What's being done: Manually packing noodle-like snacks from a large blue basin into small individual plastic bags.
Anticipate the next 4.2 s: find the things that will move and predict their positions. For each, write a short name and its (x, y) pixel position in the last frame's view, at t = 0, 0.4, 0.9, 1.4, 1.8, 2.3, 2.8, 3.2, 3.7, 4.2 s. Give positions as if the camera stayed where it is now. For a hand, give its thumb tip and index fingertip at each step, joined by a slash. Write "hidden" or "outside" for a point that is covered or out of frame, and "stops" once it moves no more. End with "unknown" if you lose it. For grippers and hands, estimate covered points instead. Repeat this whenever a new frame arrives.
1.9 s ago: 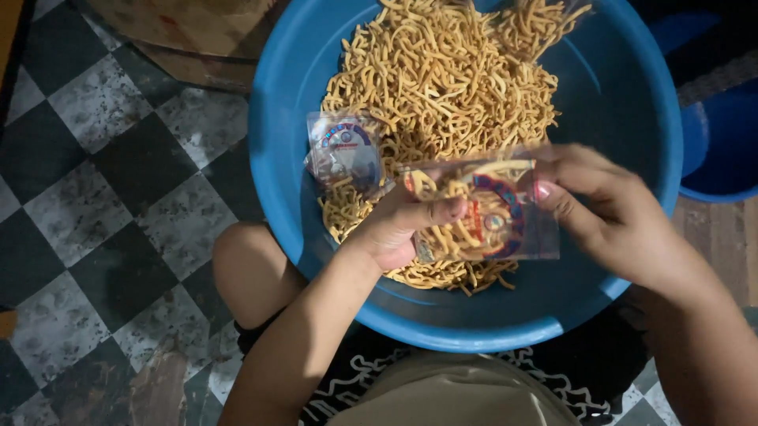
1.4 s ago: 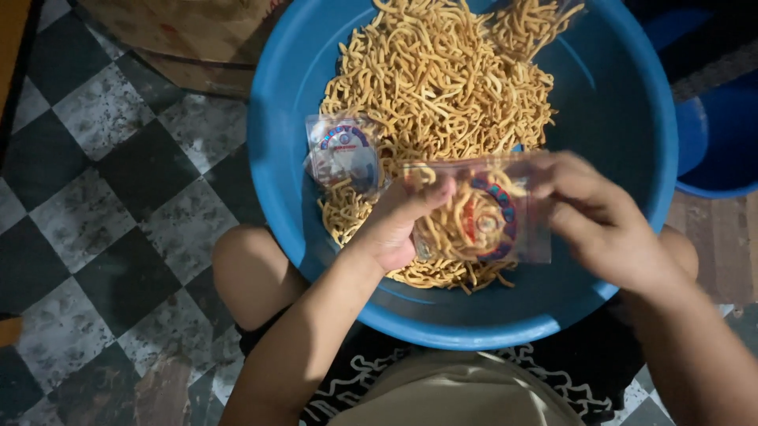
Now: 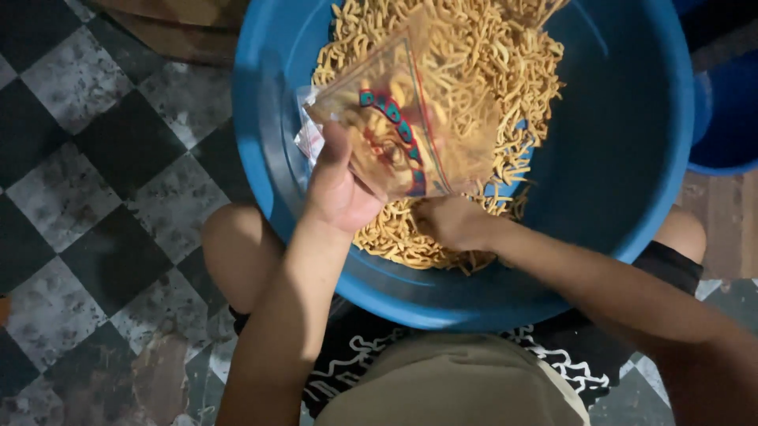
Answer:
clear printed snack bag: (403, 124) (403, 127) (408, 125) (412, 126) (411, 147) (397, 112) (415, 103) outside outside outside
clear printed snack bag: (332, 128) (332, 128) (332, 128) (332, 128) (332, 128) (332, 128) (332, 128) (332, 128) (335, 140) (420, 126)
left hand: (321, 128)/(386, 90) (327, 126)/(386, 95) (332, 129)/(384, 102) (361, 132)/(408, 89) (377, 145)/(421, 113) (360, 132)/(408, 73) (387, 119)/(396, 79) (236, 112)/(207, 35) (308, 107)/(307, 105) (430, 156)/(425, 155)
right hand: (416, 228)/(424, 224) (421, 256)/(429, 245) (449, 248)/(448, 245) (561, 141)/(546, 123) (482, 149)/(430, 109) (480, 102)/(459, 99) (467, 95)/(446, 97) outside (519, 105)/(516, 51) (475, 190)/(490, 126)

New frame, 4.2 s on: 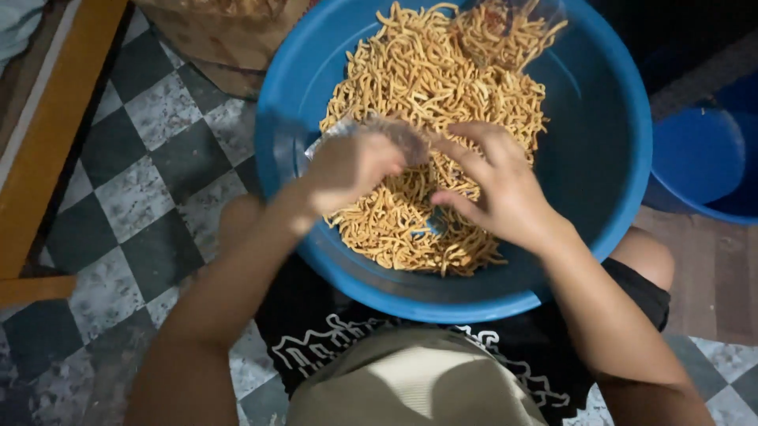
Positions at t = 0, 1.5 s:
clear printed snack bag: (391, 142) (377, 148)
left hand: (399, 168)/(398, 168) (349, 134)/(363, 122)
right hand: (428, 195)/(436, 141) (447, 240)/(443, 224)

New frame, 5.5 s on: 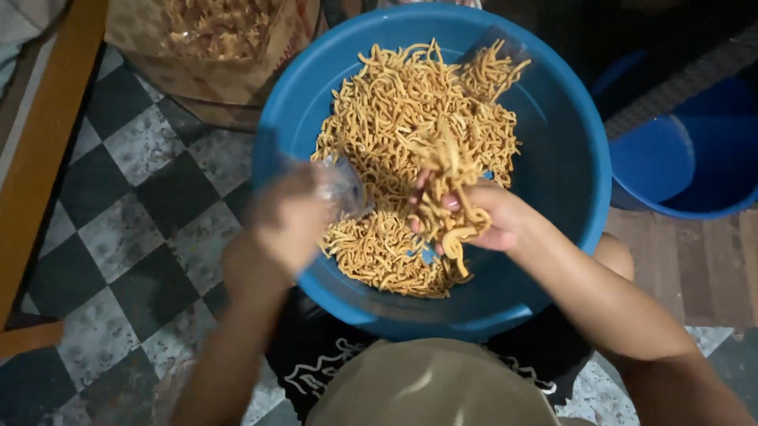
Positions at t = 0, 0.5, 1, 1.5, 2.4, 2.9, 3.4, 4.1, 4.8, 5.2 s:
clear printed snack bag: (338, 189) (409, 216) (414, 227) (410, 220) (384, 233) (396, 234) (387, 230) (399, 232) (405, 220) (423, 239)
handful of noodle snacks: (448, 195) (515, 163) (433, 218) (412, 217) hidden hidden hidden hidden hidden hidden
left hand: (307, 201)/(308, 194) (404, 226)/(406, 194) (410, 241)/(409, 215) (389, 235)/(394, 206) (371, 243)/(383, 208) (384, 247)/(395, 211) (375, 247)/(379, 208) (374, 234)/(389, 198) (404, 236)/(409, 195) (424, 236)/(429, 215)
right hand: (440, 204)/(416, 190) (468, 176)/(485, 154) (430, 242)/(426, 208) (451, 229)/(443, 212) (431, 291)/(424, 278) (413, 245)/(399, 219) (435, 230)/(421, 209) (430, 232)/(423, 225) (445, 217)/(441, 211) (449, 240)/(462, 247)

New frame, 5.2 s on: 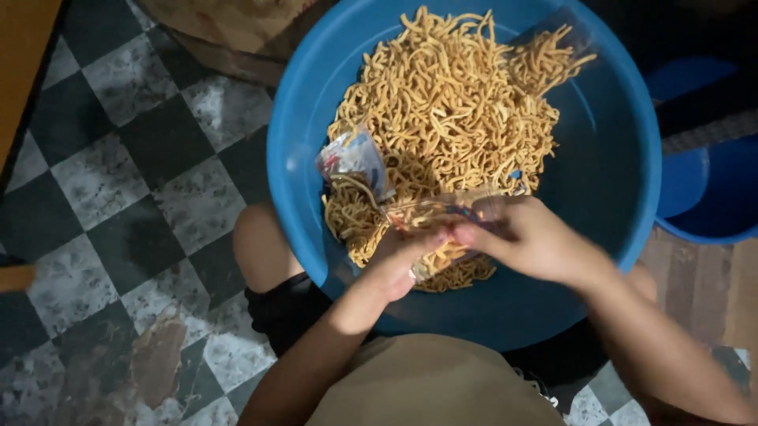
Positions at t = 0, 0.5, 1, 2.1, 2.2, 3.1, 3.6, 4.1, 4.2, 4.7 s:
large blue plastic basin: (464, 160) (450, 161) (461, 158) (442, 176) (445, 176) (448, 148) stops
clear printed snack bag: (441, 231) (545, 198) (581, 167) (511, 63) (542, 88) (468, 84) (481, 80) stops
clear bag filled with snacks: (547, 57) (547, 57) (547, 57) (547, 57) (547, 57) (547, 57) (330, 62) (455, 47) (444, 54) (443, 60)
clear printed snack bag: (354, 161) (354, 161) (354, 161) (354, 161) (354, 161) (423, 267) (432, 272) (433, 274) (432, 272) (428, 271)
left hand: (445, 229)/(448, 203) (294, 57)/(279, 21) (295, 65)/(281, 54) (265, 137)/(249, 147) (277, 118)/(254, 128) (436, 221)/(432, 221) (454, 230)/(449, 222) (439, 230)/(433, 246) (433, 227)/(427, 238) (439, 230)/(438, 241)
right hand: (474, 237)/(483, 244) (557, 196)/(570, 207) (619, 180)/(616, 199) (552, 43)/(549, 44) (577, 73)/(575, 68) (476, 78)/(485, 59) (317, 47)/(338, 36) (471, 28)/(484, 30) (480, 37)/(486, 32) (483, 124)/(485, 114)

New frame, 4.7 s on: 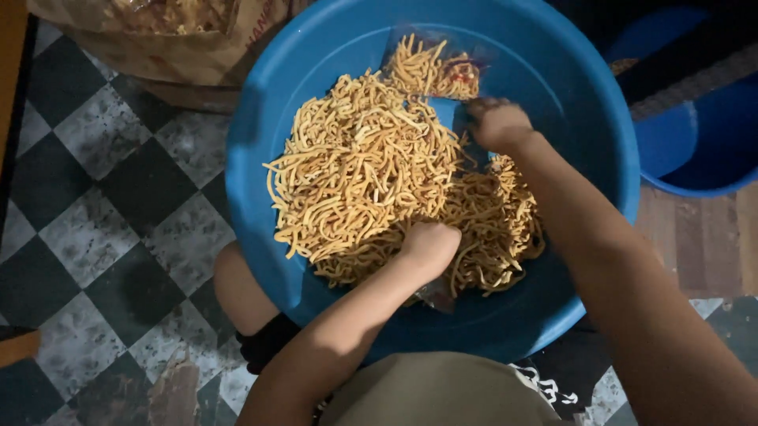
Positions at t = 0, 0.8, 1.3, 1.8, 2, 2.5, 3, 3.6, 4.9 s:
clear printed snack bag: (436, 288) (419, 269) (397, 245) (397, 235) (397, 231) (382, 204) (415, 241) (330, 237) (389, 268)
left hand: (443, 241)/(444, 252) (415, 242)/(421, 247) (372, 234)/(371, 225) (365, 219)/(369, 211) (367, 216)/(367, 210) (351, 204)/(348, 199) (389, 231)/(397, 209) (308, 222)/(291, 210) (361, 236)/(371, 230)
right hand: (473, 122)/(475, 111) (494, 268)/(498, 254) (480, 145)/(493, 140) (488, 192)/(503, 196) (478, 222)/(494, 236) (464, 237)/(468, 234) (432, 238)/(443, 239) (376, 207)/(379, 177) (406, 251)/(408, 245)

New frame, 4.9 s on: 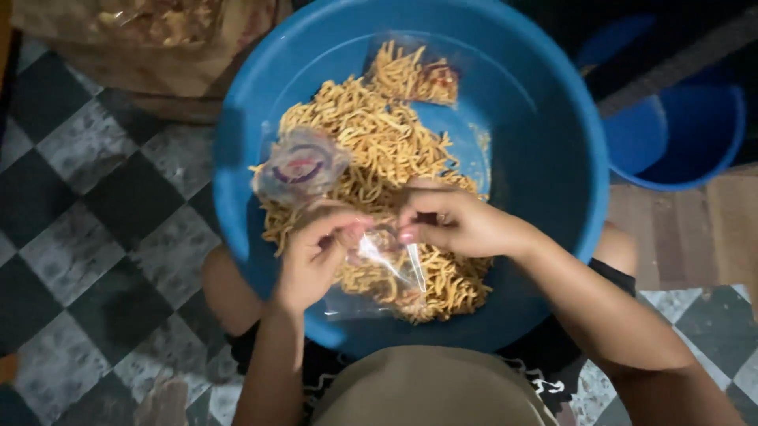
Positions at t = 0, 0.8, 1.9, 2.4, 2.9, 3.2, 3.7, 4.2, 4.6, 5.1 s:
clear printed snack bag: (385, 258) (318, 173) (291, 157) (293, 156) (297, 157) (305, 159) (385, 208) (421, 242) (425, 247) (440, 245)
handful of noodle snacks: hidden hidden hidden (440, 267) (411, 266) (411, 266) (476, 238) (469, 249) (481, 242) (446, 237)
left hand: (358, 227)/(367, 221) (282, 187)/(288, 175) (251, 182)/(243, 168) (254, 182)/(247, 166) (255, 185)/(248, 169) (274, 190)/(276, 166) (361, 233)/(379, 206) (428, 267)/(420, 222) (418, 264)/(407, 220) (422, 269)/(412, 220)
right hand: (402, 238)/(403, 232) (438, 183)/(454, 178) (416, 233)/(432, 233) (419, 270)/(422, 257) (405, 299)/(389, 248) (421, 290)/(394, 246) (473, 238)/(458, 215) (479, 223)/(462, 246) (513, 229)/(479, 221) (494, 209)/(468, 190)

